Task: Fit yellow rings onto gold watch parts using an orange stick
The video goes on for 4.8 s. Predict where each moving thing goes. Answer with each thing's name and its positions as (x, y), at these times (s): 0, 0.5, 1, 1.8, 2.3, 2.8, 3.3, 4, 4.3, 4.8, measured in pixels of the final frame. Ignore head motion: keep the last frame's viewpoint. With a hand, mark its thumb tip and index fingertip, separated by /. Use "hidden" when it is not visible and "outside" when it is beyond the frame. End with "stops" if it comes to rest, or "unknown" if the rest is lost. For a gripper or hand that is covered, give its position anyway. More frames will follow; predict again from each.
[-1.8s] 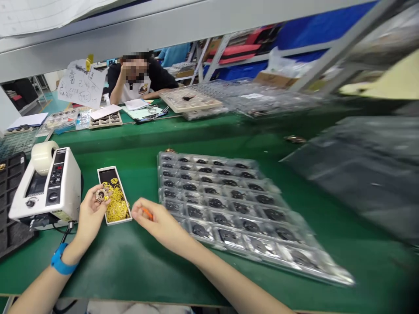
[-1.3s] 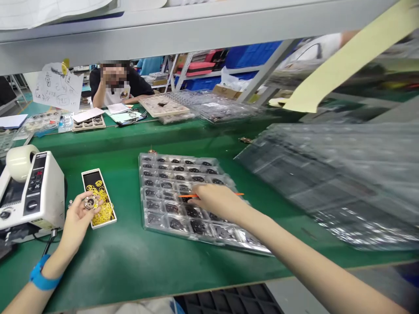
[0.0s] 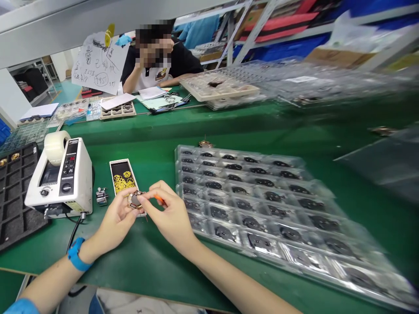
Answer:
orange stick: (160, 200) (150, 205) (147, 197) (159, 214) (156, 216) (157, 215) (157, 214) (157, 216) (163, 210) (163, 213)
gold watch case: (135, 201) (130, 201) (131, 202) (132, 205) (131, 207) (132, 207) (131, 210) (131, 206) (129, 201) (135, 202)
left hand: (141, 209)/(137, 190) (137, 203)/(132, 195) (137, 203)/(135, 201) (138, 204)/(134, 196) (135, 207)/(136, 201) (135, 208)/(135, 202) (138, 207)/(129, 207) (139, 206)/(132, 210) (131, 201)/(130, 208) (77, 216)/(91, 214)
right hand: (142, 196)/(142, 203) (139, 198)/(139, 201) (138, 197)/(141, 204) (141, 202)/(137, 201) (139, 206)/(136, 204) (139, 204)/(137, 205) (143, 204)/(140, 210) (140, 207)/(146, 219) (138, 196)/(145, 215) (137, 208)/(143, 216)

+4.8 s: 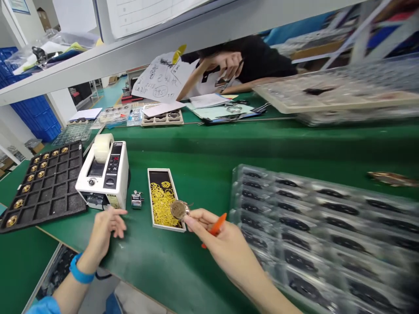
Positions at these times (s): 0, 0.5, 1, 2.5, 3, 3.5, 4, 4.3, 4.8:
orange stick: (215, 229) (197, 226) (195, 231) (219, 164) (195, 177) (227, 223) (221, 220) (215, 222) (221, 242)
gold watch case: (179, 209) (171, 216) (174, 226) hidden (213, 161) stops
gold watch case: (26, 188) (26, 188) (26, 188) (26, 188) (25, 189) (60, 191) (170, 197) stops
left hand: (116, 206)/(126, 210) (111, 197)/(110, 205) (171, 224)/(163, 234) (84, 217)/(90, 214) (29, 190)/(26, 191) unknown
right hand: (182, 215)/(186, 227) (181, 219)/(178, 228) (184, 224)/(182, 233) (197, 162)/(197, 166) (172, 180)/(176, 182) (229, 197)/(217, 221) (203, 214)/(192, 213) (200, 217)/(187, 213) (201, 231)/(186, 226)

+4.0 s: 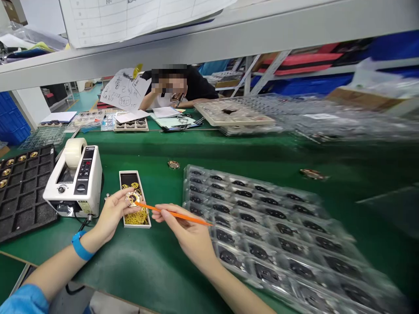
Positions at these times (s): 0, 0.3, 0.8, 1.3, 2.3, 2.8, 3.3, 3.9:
orange stick: (174, 215) (170, 217) (174, 234) (158, 234) (151, 217) (165, 214) (163, 208) (232, 249)
gold watch case: (134, 199) (134, 199) (133, 200) (137, 204) (141, 211) (140, 207) (131, 194) (137, 199)
left hand: (133, 199)/(135, 190) (134, 203)/(135, 191) (134, 204)/(132, 190) (138, 208)/(137, 195) (140, 221)/(142, 203) (135, 217)/(137, 201) (129, 197)/(128, 193) (132, 201)/(125, 192)
right hand: (161, 211)/(153, 211) (159, 214)/(150, 212) (160, 226)/(148, 224) (150, 226)/(141, 221) (148, 212)/(143, 211) (147, 215)/(148, 220) (146, 209)/(150, 217) (233, 247)/(233, 254)

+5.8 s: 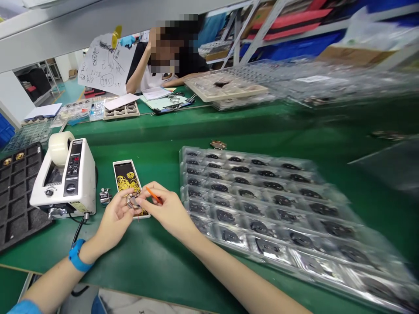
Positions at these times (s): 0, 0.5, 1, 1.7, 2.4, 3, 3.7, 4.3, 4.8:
orange stick: (154, 195) (151, 196) (146, 197) (158, 217) (156, 216) (163, 206) (153, 216) (154, 218) (167, 213)
gold watch case: (134, 201) (133, 201) (128, 202) (132, 209) (132, 211) (131, 209) (129, 206) (135, 209) (139, 203)
left hand: (137, 208)/(135, 191) (137, 206)/(134, 193) (134, 200)/(128, 195) (140, 206)/(130, 206) (134, 209)/(139, 201) (135, 202)/(126, 203) (136, 204)/(131, 208) (130, 209)/(136, 200) (54, 217)/(59, 220)
right hand: (137, 198)/(139, 204) (138, 198)/(139, 203) (135, 198)/(138, 198) (141, 206)/(134, 205) (141, 207)/(136, 205) (144, 197)/(144, 200) (135, 206)/(141, 217) (136, 205)/(143, 214) (144, 208)/(149, 218)

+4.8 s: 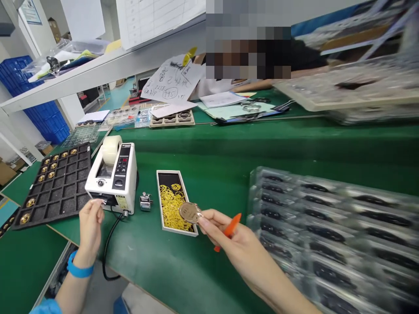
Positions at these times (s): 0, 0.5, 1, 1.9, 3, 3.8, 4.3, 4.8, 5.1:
orange stick: (228, 232) (211, 230) (207, 230) (205, 235) (206, 214) (213, 164) (252, 154) (261, 199) (258, 215)
gold watch case: (190, 212) (199, 224) (197, 227) (198, 235) (191, 213) (193, 173) (236, 165) stops
gold watch case: (30, 202) (30, 202) (30, 202) (30, 202) (30, 202) (30, 202) (30, 201) (94, 198) (173, 195)
piece of clear tape: hidden (165, 223) (186, 234) (187, 241) hidden hidden hidden hidden hidden
left hand: (102, 201)/(104, 206) (157, 216)/(151, 228) (182, 225)/(174, 237) (187, 230)/(197, 228) (180, 212)/(170, 214) (39, 207)/(41, 207) (38, 206)/(33, 202) unknown
right hand: (198, 217)/(200, 232) (200, 223)/(195, 234) (199, 226)/(198, 239) (198, 231)/(191, 239) (193, 213)/(193, 226) (205, 171)/(212, 177) (240, 158)/(238, 161) (270, 183)/(234, 192) (236, 205)/(219, 206)

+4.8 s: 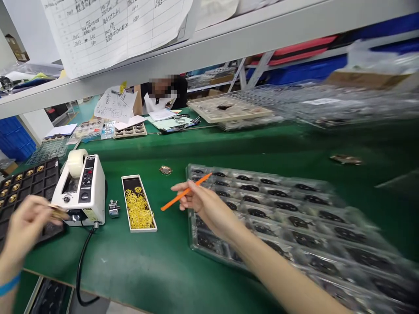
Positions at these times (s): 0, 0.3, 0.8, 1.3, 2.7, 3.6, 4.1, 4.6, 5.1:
orange stick: (187, 192) (185, 205) (172, 218) (170, 228) (155, 236) (152, 218) (232, 167) (238, 170) (165, 204)
gold watch case: (62, 218) (132, 200) (133, 202) (134, 203) (134, 214) (120, 199) (125, 200) (130, 201) (137, 206)
right hand: (187, 180)/(173, 189) (171, 200)/(164, 203) (159, 215)/(151, 215) (159, 227)/(148, 226) (153, 220)/(146, 220) (151, 217)/(154, 222) (235, 169)/(234, 169) (228, 174)/(227, 176) (149, 205)/(149, 211)

